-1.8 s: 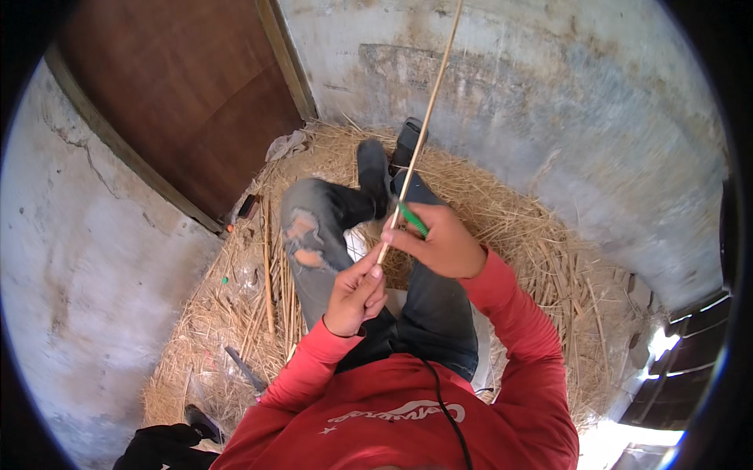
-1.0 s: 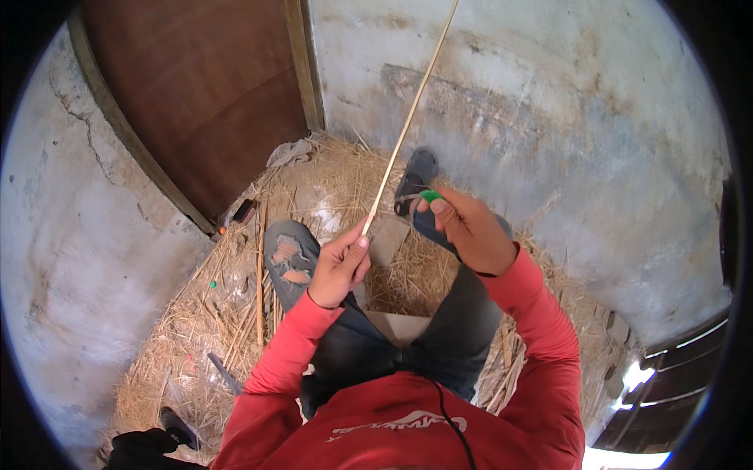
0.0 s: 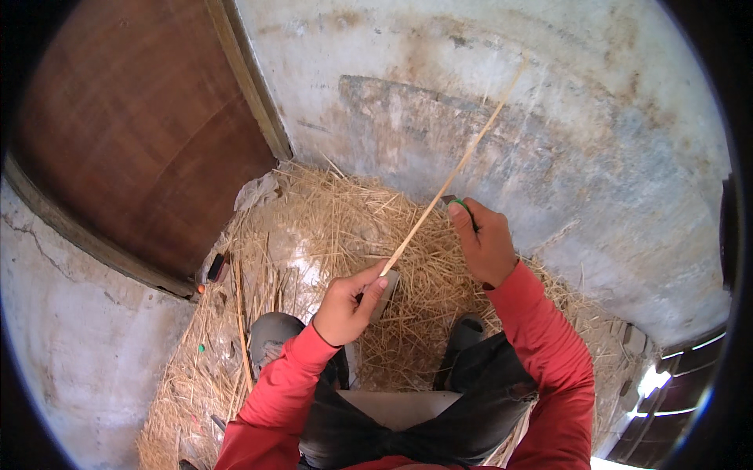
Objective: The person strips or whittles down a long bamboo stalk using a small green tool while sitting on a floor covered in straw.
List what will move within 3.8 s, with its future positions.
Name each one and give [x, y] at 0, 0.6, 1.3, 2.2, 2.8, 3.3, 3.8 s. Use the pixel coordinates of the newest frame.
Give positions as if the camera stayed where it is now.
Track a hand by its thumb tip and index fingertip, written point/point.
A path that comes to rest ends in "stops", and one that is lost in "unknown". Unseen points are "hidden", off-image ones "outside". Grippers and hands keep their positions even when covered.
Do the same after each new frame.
long thin bamboo strip: [455, 172] [461, 171] [460, 165] [430, 157] [450, 168] [445, 178] [446, 198]
green utility knife: [461, 207] [421, 249] [411, 254] [419, 276] [419, 263] [418, 245] [430, 236]
left hand: [384, 283]/[388, 260] [390, 284]/[405, 268] [382, 281]/[398, 262] [379, 271]/[385, 249] [386, 277]/[402, 260] [384, 283]/[399, 269] [380, 297]/[398, 286]
right hand: [455, 207]/[462, 221] [427, 246]/[436, 255] [412, 263]/[428, 286] [406, 282]/[415, 279] [414, 271]/[421, 270] [423, 249]/[437, 258] [429, 247]/[434, 252]

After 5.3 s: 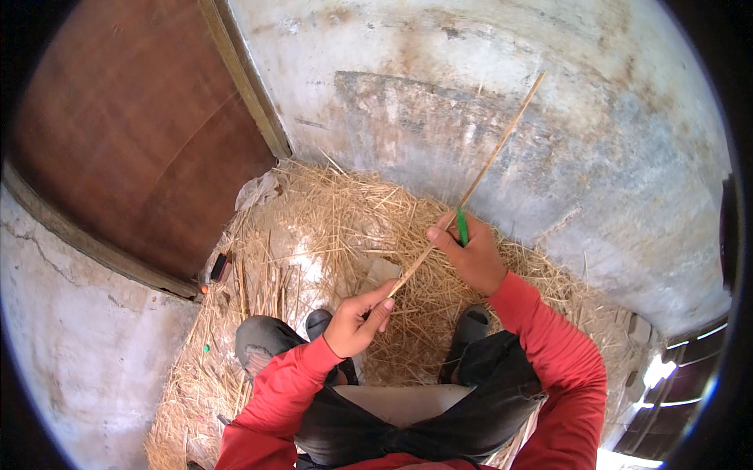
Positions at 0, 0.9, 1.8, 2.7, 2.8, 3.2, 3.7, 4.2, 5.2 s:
long thin bamboo strip: [471, 190] [449, 192] [469, 249] [449, 184] [438, 177] [438, 211] [375, 213] [378, 235] [388, 248]
green utility knife: [462, 226] [448, 220] hidden [419, 262] [414, 251] [479, 189] [388, 270] [371, 288] [406, 243]
left hand: [391, 304]/[398, 280] [382, 304]/[385, 285] [377, 338]/[383, 320] [373, 316]/[378, 291] [373, 314]/[377, 290] [375, 328]/[385, 305] [352, 298]/[362, 274] [351, 303]/[363, 281] [361, 316]/[367, 290]
right hand: [431, 233]/[440, 237] [434, 231]/[436, 230] [539, 177]/[536, 193] [394, 277]/[403, 268] [387, 270]/[397, 266] [455, 168]/[451, 187] [378, 279]/[394, 281] [367, 291]/[382, 286] [394, 251]/[409, 253]

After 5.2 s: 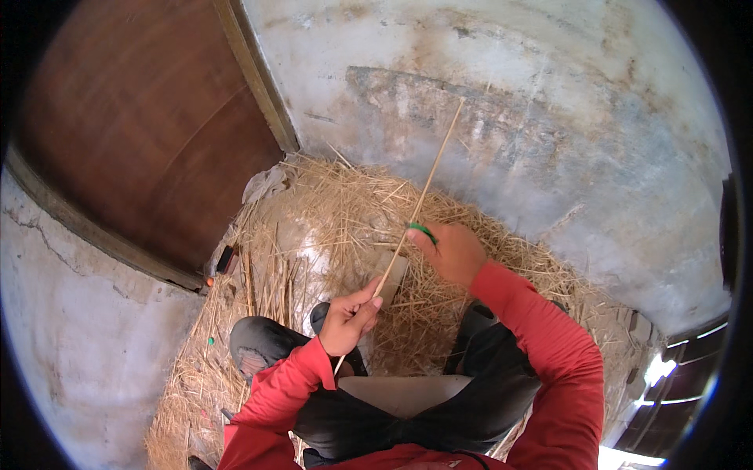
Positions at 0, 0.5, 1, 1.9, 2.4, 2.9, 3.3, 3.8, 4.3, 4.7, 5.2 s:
long thin bamboo strip: [405, 235] [468, 296] [440, 233] [443, 209] [406, 212] [402, 218] [415, 234] [433, 231] [415, 218] [432, 227] [467, 266]
green utility knife: [421, 230] [448, 222] [479, 213] [465, 218] [414, 261] [403, 269] [439, 216] [436, 230] [432, 245] [420, 293] [429, 283]
left hand: [377, 301]/[383, 276] [378, 368]/[392, 344] [399, 318]/[410, 292] [400, 305]/[405, 271] [389, 288]/[390, 258] [385, 287]/[385, 261] [394, 297]/[396, 271] [393, 312]/[400, 284] [388, 290]/[398, 266] [396, 304]/[406, 277] [412, 339]/[425, 309]
right hand: [411, 237]/[424, 240] [558, 164]/[549, 182] [452, 219]/[449, 222] [436, 221]/[442, 226] [407, 269]/[413, 268] [399, 277]/[408, 271] [432, 222]/[437, 218] [506, 182]/[502, 193] [425, 252]/[434, 255] [414, 307]/[420, 295] [534, 198]/[532, 206]

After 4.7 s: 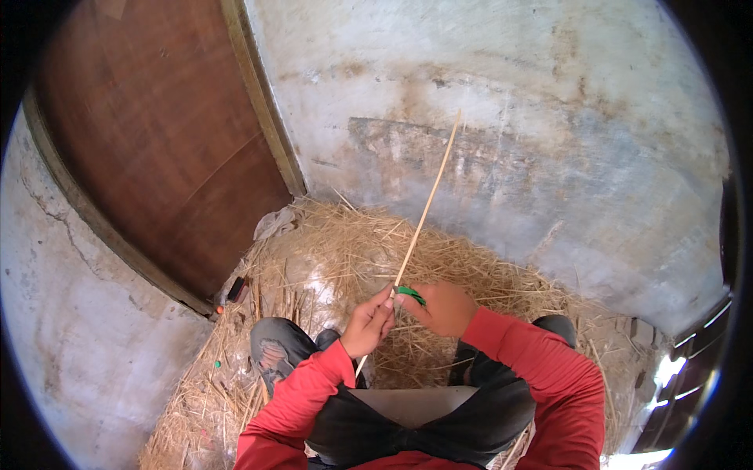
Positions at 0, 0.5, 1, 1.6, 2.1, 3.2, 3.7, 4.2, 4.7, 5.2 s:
long thin bamboo strip: [415, 240] [444, 265] [393, 229] [420, 243] [426, 243] [409, 252] [419, 246] [402, 258] [417, 278] [417, 261]
green utility knife: [408, 293] [414, 281] [421, 268] [422, 275] hidden [451, 208] [478, 228] [419, 250] [481, 221] [527, 197]
left hand: [389, 302]/[397, 283] [402, 329]/[413, 306] [377, 304]/[379, 277] [395, 305]/[403, 282] [395, 314]/[403, 290] [388, 301]/[399, 278] [389, 309]/[399, 285] [384, 300]/[392, 281] [388, 331]/[398, 308] [382, 326]/[393, 303]
right hand: [403, 302]/[409, 297] [495, 207]/[499, 218] [412, 276]/[430, 275] [415, 278]/[433, 285] [485, 207]/[493, 221] [437, 205]/[451, 220] [460, 223]/[470, 234] [410, 253]/[421, 263] [475, 197]/[483, 213] [518, 189]/[514, 207]

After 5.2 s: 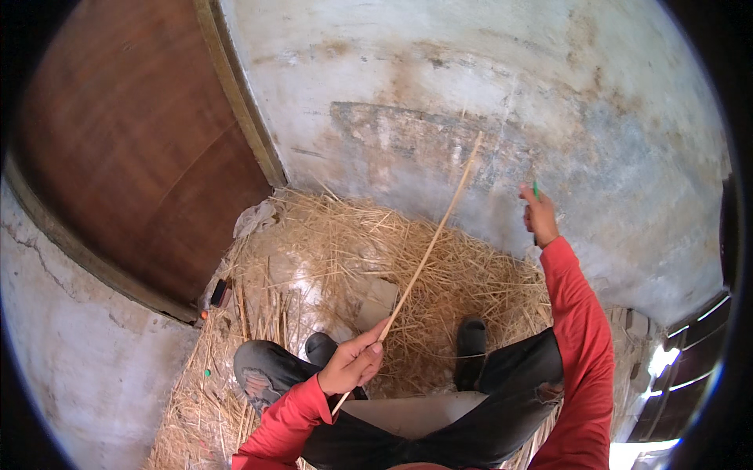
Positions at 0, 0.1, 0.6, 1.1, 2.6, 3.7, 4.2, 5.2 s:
long thin bamboo strip: [418, 273] [428, 274] [420, 248] [423, 276] [396, 319] [406, 290] [387, 308] [405, 307]
green utility knife: [535, 194] [522, 206] [456, 208] [450, 240] hidden [434, 238] [442, 220] [482, 217]
left hand: [381, 349]/[391, 321] [389, 347]/[400, 319] [398, 334]/[399, 295] [400, 344]/[409, 311] [387, 342]/[394, 323] [398, 324]/[408, 299] [378, 333]/[389, 310] [391, 337]/[404, 315]
right hand: [526, 186]/[520, 204] [508, 190]/[503, 206] [435, 208]/[435, 219] [428, 241]/[429, 253] [458, 207]/[462, 211] [412, 246]/[417, 257] [426, 229]/[436, 229] [482, 223]/[481, 234]

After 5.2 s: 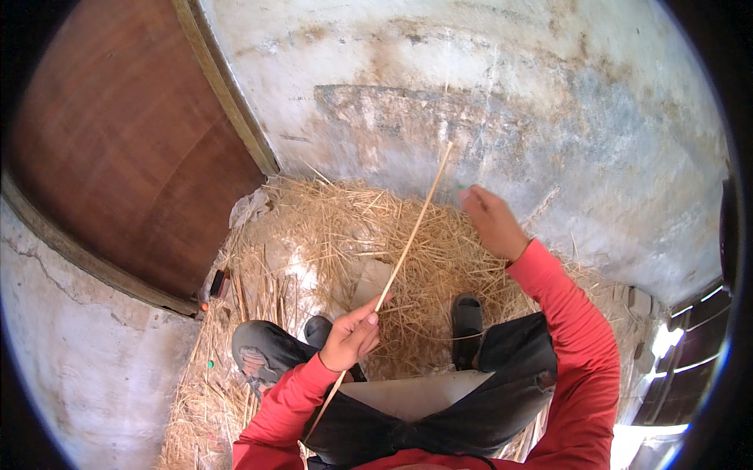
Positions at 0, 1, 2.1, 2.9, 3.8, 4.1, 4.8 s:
long thin bamboo strip: [388, 286] [365, 296] [367, 299] [381, 290] [462, 211] [449, 202] [443, 208]
green utility knife: [464, 190] [390, 269] [382, 296] [505, 170] [523, 139] [500, 159] [476, 169]
left hand: [375, 317]/[388, 294] [363, 308]/[377, 289] [364, 314]/[374, 292] [367, 320]/[382, 301] [378, 331]/[389, 313] [372, 327]/[380, 308] [373, 326]/[378, 307]
right hand: [463, 196]/[464, 208] [392, 271]/[399, 264] [385, 296]/[395, 285] [489, 165]/[487, 172] [509, 135]/[505, 141] [493, 160]/[495, 172] [467, 179]/[476, 197]

